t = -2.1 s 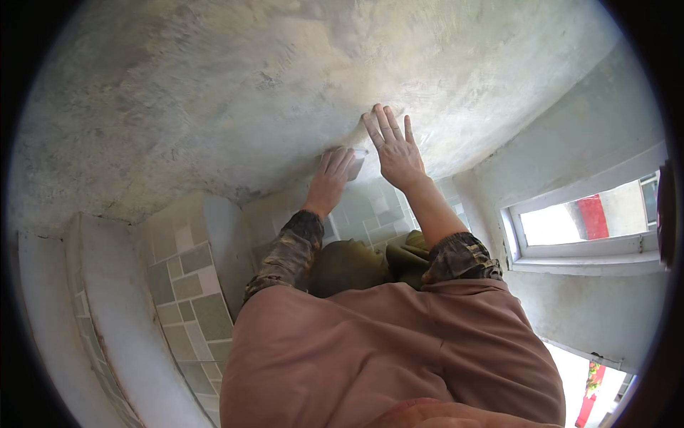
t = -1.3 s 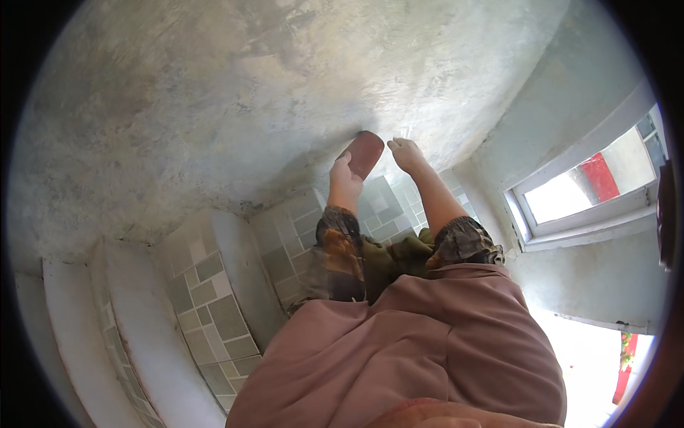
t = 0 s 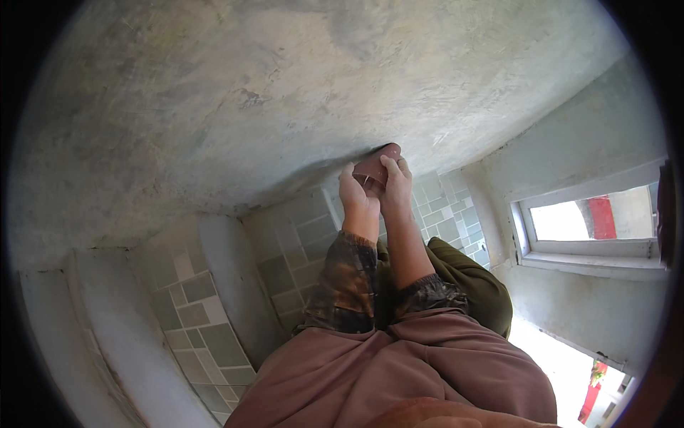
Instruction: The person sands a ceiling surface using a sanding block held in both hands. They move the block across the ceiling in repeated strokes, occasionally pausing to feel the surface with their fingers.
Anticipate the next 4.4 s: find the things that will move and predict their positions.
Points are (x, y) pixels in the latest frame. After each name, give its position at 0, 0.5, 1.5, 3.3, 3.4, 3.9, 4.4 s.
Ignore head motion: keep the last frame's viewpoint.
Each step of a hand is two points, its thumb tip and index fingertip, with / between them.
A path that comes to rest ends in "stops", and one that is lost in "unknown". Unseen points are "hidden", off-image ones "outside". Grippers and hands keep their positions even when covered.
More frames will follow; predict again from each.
folded reddish-brown sandpaper: (375, 164) (372, 162) (369, 158) (357, 166) (360, 166) (381, 153) (381, 154)
left hand: (343, 162)/(358, 160) (341, 158)/(347, 154) (340, 157)/(339, 151) (328, 166)/(327, 162) (331, 163)/(331, 160) (354, 151)/(354, 147) (358, 149)/(357, 146)
right hand: (383, 156)/(381, 152) (379, 156)/(379, 152) (377, 149)/(383, 146) (368, 156)/(374, 155) (370, 157)/(380, 156) (388, 145)/(398, 140) (389, 146)/(402, 141)

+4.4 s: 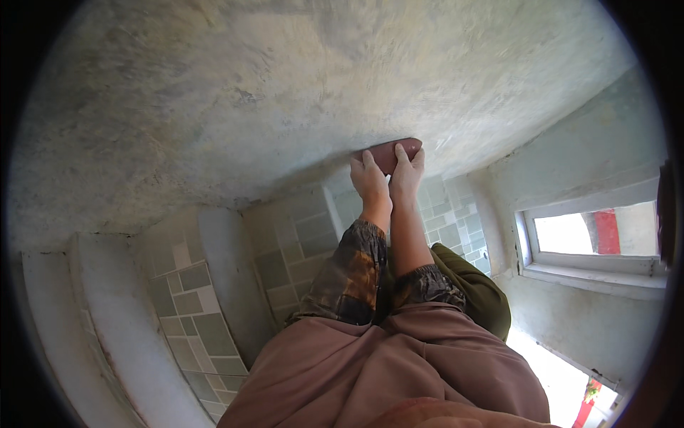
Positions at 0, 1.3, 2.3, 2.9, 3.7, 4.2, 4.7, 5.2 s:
folded reddish-brown sandpaper: (387, 155) (367, 171) (349, 179) (346, 186) (347, 185) (359, 181) (378, 170) (387, 161)
left hand: (363, 150)/(363, 146) (355, 168)/(354, 168) (337, 179)/(335, 179) (330, 180)/(328, 180) (334, 182)/(332, 179) (344, 181)/(345, 178) (367, 168)/(364, 166) (372, 163)/(373, 162)
right hand: (396, 147)/(410, 144) (370, 163)/(373, 163) (351, 174)/(353, 173) (344, 179)/(348, 176) (348, 177)/(352, 174) (359, 176)/(368, 172) (382, 163)/(390, 160) (389, 156)/(402, 156)

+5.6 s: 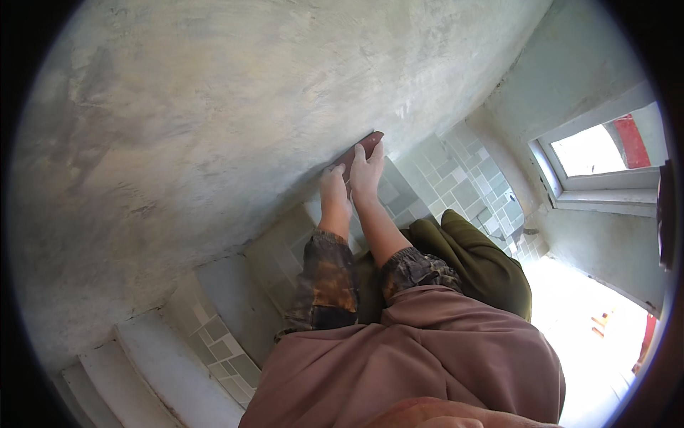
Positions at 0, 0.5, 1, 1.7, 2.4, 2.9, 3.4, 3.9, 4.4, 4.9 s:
folded reddish-brown sandpaper: (357, 153) (366, 156) (365, 152) (370, 159) (372, 159) (379, 156) stops
left hand: (340, 164)/(342, 161) (344, 169)/(345, 162) (342, 167)/(341, 160) (348, 164)/(343, 161) (359, 177)/(345, 160) (362, 182)/(347, 160) stops
right hand: (357, 146)/(374, 138) (367, 146)/(382, 141) (366, 147)/(381, 141) (368, 154)/(380, 151) (373, 151)/(386, 150) (378, 148)/(391, 147) stops

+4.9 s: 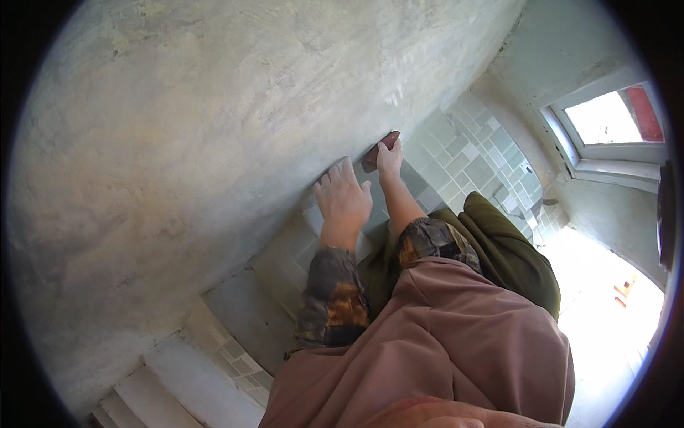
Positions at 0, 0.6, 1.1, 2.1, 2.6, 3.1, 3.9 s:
folded reddish-brown sandpaper: (381, 150) (383, 148) (383, 151) (372, 165) (382, 154) (370, 130) (402, 140)
right hand: (380, 141)/(390, 136) (380, 141)/(393, 136) (380, 145)/(393, 141) (368, 159)/(379, 154) (377, 147)/(388, 142) (368, 122)/(373, 111) (409, 144)/(396, 108)

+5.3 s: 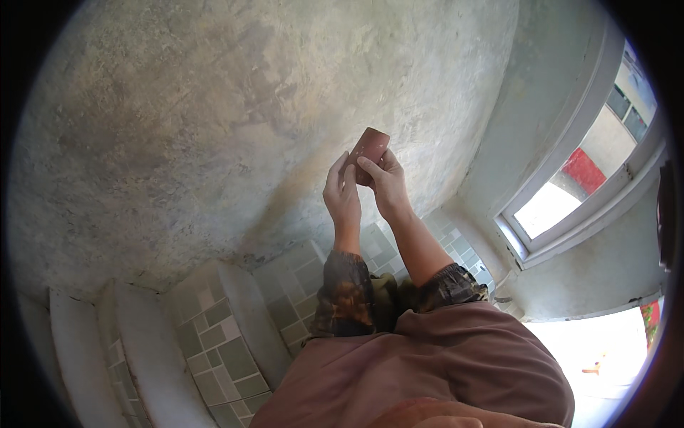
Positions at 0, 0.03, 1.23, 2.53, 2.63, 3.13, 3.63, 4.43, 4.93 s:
folded reddish-brown sandpaper: (369, 154) (368, 153) (375, 101) (396, 71) (391, 89) (402, 88) (398, 49) (335, 83) (324, 94)
left hand: (350, 166)/(343, 153) (349, 167)/(342, 153) (348, 149)/(334, 128) (343, 153)/(331, 125) (343, 152)/(331, 125) (345, 152)/(331, 125) (348, 152)/(332, 124) (341, 144)/(303, 133) (345, 142)/(302, 135)
right hand: (362, 158)/(365, 149) (362, 157)/(364, 149) (366, 99)/(374, 98) (380, 83)/(393, 74) (380, 91)/(393, 82) (393, 84)/(405, 77) (380, 56)/(396, 45) (326, 96)/(330, 79) (319, 113)/(317, 99)

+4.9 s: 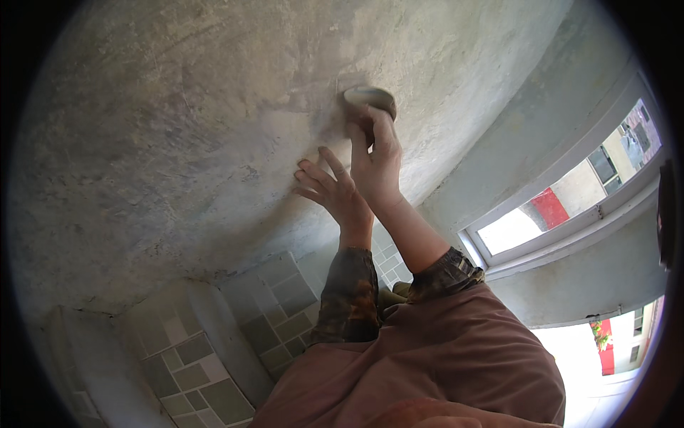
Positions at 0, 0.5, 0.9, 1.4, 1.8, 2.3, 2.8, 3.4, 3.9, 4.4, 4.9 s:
folded reddish-brown sandpaper: (368, 110) (384, 146) (379, 162) (404, 141) (398, 152) (440, 112) (437, 111) (419, 118) (363, 158) (348, 144) (325, 136)
left hand: (359, 163)/(321, 148) (338, 176)/(319, 148) (339, 175)/(318, 147) (338, 173)/(315, 150) (341, 170)/(313, 149) (344, 167)/(312, 148) (345, 167)/(312, 148) (337, 168)/(305, 149) (303, 169)/(255, 172) (285, 177)/(246, 165) (267, 186)/(232, 163)
right hand: (356, 131)/(359, 114) (372, 152)/(375, 142) (369, 159)/(375, 152) (391, 142)/(401, 137) (390, 153)/(397, 145) (430, 111)/(443, 106) (436, 102)/(449, 96) (405, 119)/(418, 108) (348, 163)/(356, 148) (333, 164)/(336, 147) (314, 163)/(311, 146)

